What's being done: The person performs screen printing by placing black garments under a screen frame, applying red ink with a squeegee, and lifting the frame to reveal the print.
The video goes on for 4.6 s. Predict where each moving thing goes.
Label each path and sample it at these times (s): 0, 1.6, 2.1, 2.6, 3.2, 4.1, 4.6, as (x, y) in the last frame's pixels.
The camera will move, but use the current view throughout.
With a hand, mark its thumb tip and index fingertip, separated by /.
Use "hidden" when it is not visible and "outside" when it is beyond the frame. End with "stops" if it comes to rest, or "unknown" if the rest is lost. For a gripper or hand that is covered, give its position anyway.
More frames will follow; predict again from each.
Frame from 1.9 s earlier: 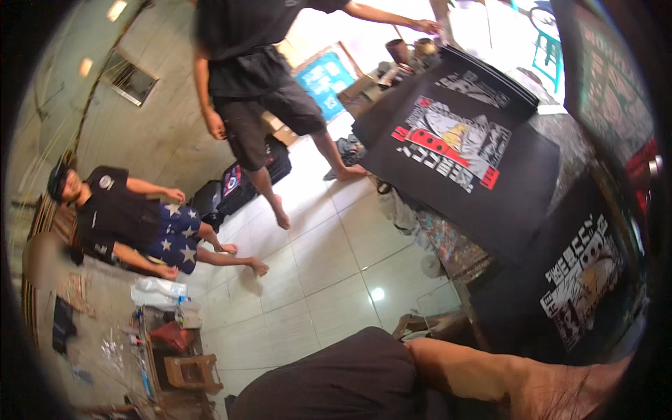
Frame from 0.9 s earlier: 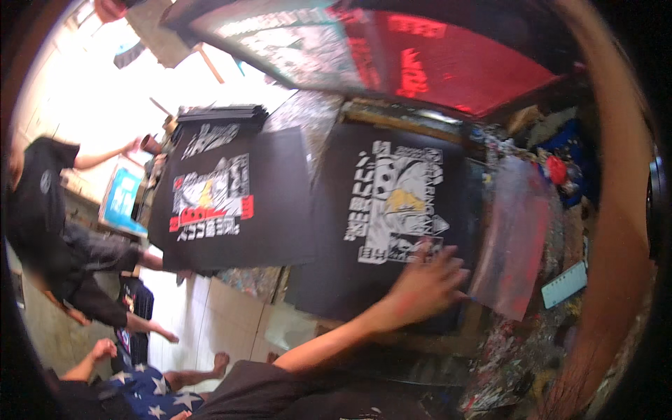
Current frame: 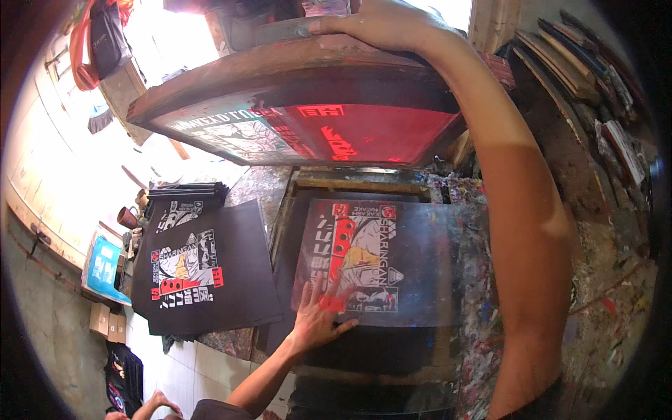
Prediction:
wooden screen printing frame: (310, 121) (315, 126) hidden hidden (308, 116) (304, 233) (315, 260)
wooden squeegee: (289, 31) hidden hidden hidden hidden (359, 269) (357, 263)
clear plastic film with red print: (383, 262) (462, 249) stops
black printed fabric sheet: (357, 271) (351, 278) (350, 275) (351, 274) (355, 270) (338, 345) hidden
left hand: (356, 322)/(351, 287) (308, 308)/(298, 271) (306, 309)/(300, 272) (307, 308)/(299, 271) (311, 310)/(301, 271) (243, 280)/(241, 275) (281, 343)/(276, 326)
right hand: (304, 28)/(329, 19) (327, 14)/(352, 4) unknown

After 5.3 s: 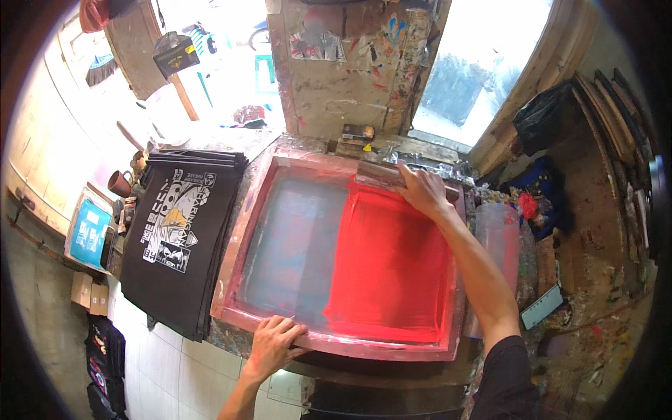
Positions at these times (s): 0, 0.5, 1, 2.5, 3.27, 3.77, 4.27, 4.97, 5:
wooden screen printing frame: (341, 255) (344, 252) (342, 258) (401, 105) (391, 107) (396, 105) (397, 102) (372, 91) (373, 86)
wooden squeegee: (407, 183) (401, 250) (401, 279) (460, 30) (457, 23) (455, 19) (451, 16) hidden hidden
clear plastic film with red print: (496, 252) (496, 252) (496, 252) (496, 252) (496, 252) (496, 252) (496, 252) (415, 266) (411, 263)
black printed fabric sheet: hidden hidden hidden (383, 283) (162, 274) (161, 338) stops
left hand: (304, 351)/(304, 331) (304, 348)/(302, 330) (300, 353)/(299, 333) (328, 237)/(328, 217) (155, 297)/(135, 265) unknown
right hand: (390, 191)/(405, 178) (394, 254)/(406, 243) (389, 281)/(405, 277) (471, 34)/(502, 67) (488, 33)/(512, 64) (462, 25)/(494, 58) (458, 28)/(472, 41) (475, 17)/(495, 41) (482, 11)/(499, 37)

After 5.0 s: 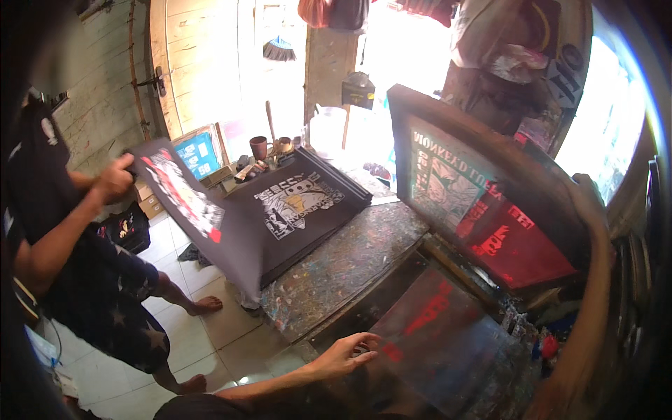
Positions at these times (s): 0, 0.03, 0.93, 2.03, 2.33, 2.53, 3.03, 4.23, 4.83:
wooden screen printing frame: (483, 199) (485, 197) (493, 208) (480, 201) (485, 198) (482, 201) (490, 203) (495, 190) (496, 196)
black printed fabric sheet: (294, 208) (294, 208) (297, 217) (362, 314) (354, 309) (365, 304) (367, 310) (388, 323) (390, 322)
left hand: (372, 350)/(378, 336) (367, 342)/(373, 330) (297, 229)/(296, 233) (369, 338)/(387, 321) (331, 315)/(342, 296) (351, 318)/(356, 294) (408, 262)/(411, 241) (419, 301)/(436, 288) (437, 289)/(446, 285)
right hand: (561, 168)/(571, 190) (567, 164)/(575, 187) (582, 179)/(588, 182) (557, 171)/(571, 187) (556, 171)/(572, 183) (558, 172)/(575, 181) (556, 173)/(567, 187) (552, 158)/(562, 188) (550, 158)/(555, 180)

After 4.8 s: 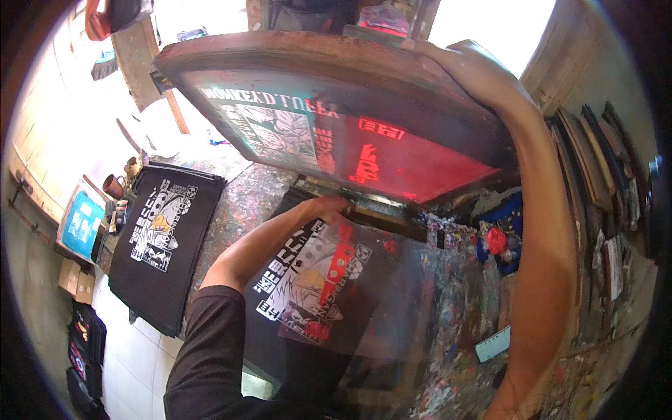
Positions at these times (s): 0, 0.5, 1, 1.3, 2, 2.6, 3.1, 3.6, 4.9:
wooden screen printing frame: (338, 126) (338, 129) (332, 142) (342, 144) (345, 133) (341, 141) (341, 142) (341, 138) (308, 274)
wooden squeegee: (399, 42) (414, 60) (391, 70) (395, 72) (392, 57) hidden hidden hidden (335, 354)
black printed fabric sheet: (307, 289) (308, 282) (314, 290) (322, 294) (344, 295) (341, 295) (341, 295) (339, 294) (321, 370)
left hand: (338, 232)/(348, 220) (251, 281)/(228, 272) (246, 295)/(237, 273) (256, 314)/(255, 299) (275, 308)/(272, 281) (265, 305)/(263, 275) (281, 343)/(282, 295) (280, 345)/(282, 295) (253, 344)/(254, 332)
right hand: (406, 46)/(428, 72) (411, 50)/(451, 90) (384, 69)/(423, 77) (387, 69)/(425, 81) (392, 54)/(428, 72) (401, 50)/(425, 63) (409, 37)/(434, 49) (403, 34)/(395, 28) (288, 390)/(312, 376)

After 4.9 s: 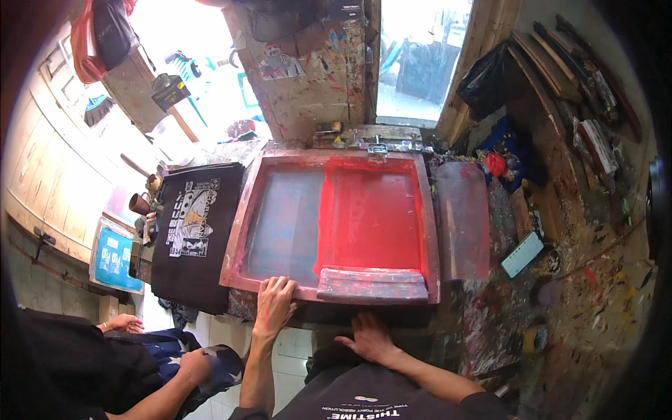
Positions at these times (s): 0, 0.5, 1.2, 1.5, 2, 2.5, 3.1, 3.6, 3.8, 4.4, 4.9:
wooden squeegee: (373, 285) (373, 285) (373, 285) (373, 285) (373, 285) (373, 285) (373, 285) (373, 285) (373, 285) (374, 274) (380, 196)
black printed fabric sheet: (362, 313) (365, 318) (368, 319) (370, 319) (365, 317) (366, 316) (364, 317) (364, 317) (363, 317) (348, 315) (348, 315)
left hand: (296, 301)/(294, 287) (300, 308)/(296, 291) (302, 305)/(297, 289) (300, 306)/(296, 291) (301, 305)/(297, 290) (299, 305)/(296, 291) (297, 305)/(296, 290) (298, 306)/(297, 291) (300, 307)/(297, 293) (305, 304)/(297, 287) outside/(190, 407)
right hand: (336, 340)/(356, 322) (347, 350)/(356, 331) (348, 352)/(361, 319) (348, 350)/(360, 317) (351, 353)/(359, 324) (349, 351)/(361, 320) (350, 351)/(362, 320) (351, 350)/(363, 321) (351, 349)/(362, 321) (358, 281)/(364, 273) (371, 201)/(376, 200)

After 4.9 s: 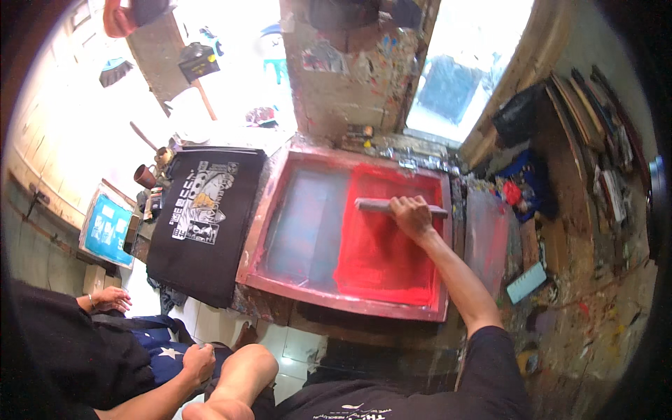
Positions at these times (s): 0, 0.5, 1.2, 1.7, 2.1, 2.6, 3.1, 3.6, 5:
wooden screen printing frame: (349, 233) (349, 233) (350, 235) (351, 194) (356, 118) (365, 108) (367, 96) (369, 106) (355, 99)
wooden squeegee: (401, 208) (389, 198) (385, 302) (423, 203) (421, 56) (417, 55) (424, 51) (430, 48) hidden
clear plastic film with red print: (487, 236) (487, 236) (487, 236) (487, 236) (487, 236) (487, 236) (463, 235) (443, 235) (406, 242)
black printed fabric sheet: (362, 324) (362, 324) (362, 324) (362, 324) (362, 324) (385, 244) (225, 258) (253, 235) hidden
left hand: outside outside/(223, 407) (305, 309)/(298, 289) (302, 232)/(281, 208) (452, 305)/(456, 278) (344, 165)/(348, 156) (217, 199)/(201, 188) (417, 288)/(418, 268) (345, 278)/(338, 244)
right hand: (392, 211)/(396, 211) (376, 210)/(387, 194) (378, 294)/(382, 293) (404, 220)/(445, 202) (424, 59)/(454, 71) (416, 44)/(432, 48) (427, 35)/(452, 54) (425, 45)/(456, 67) (420, 24)/(430, 22)

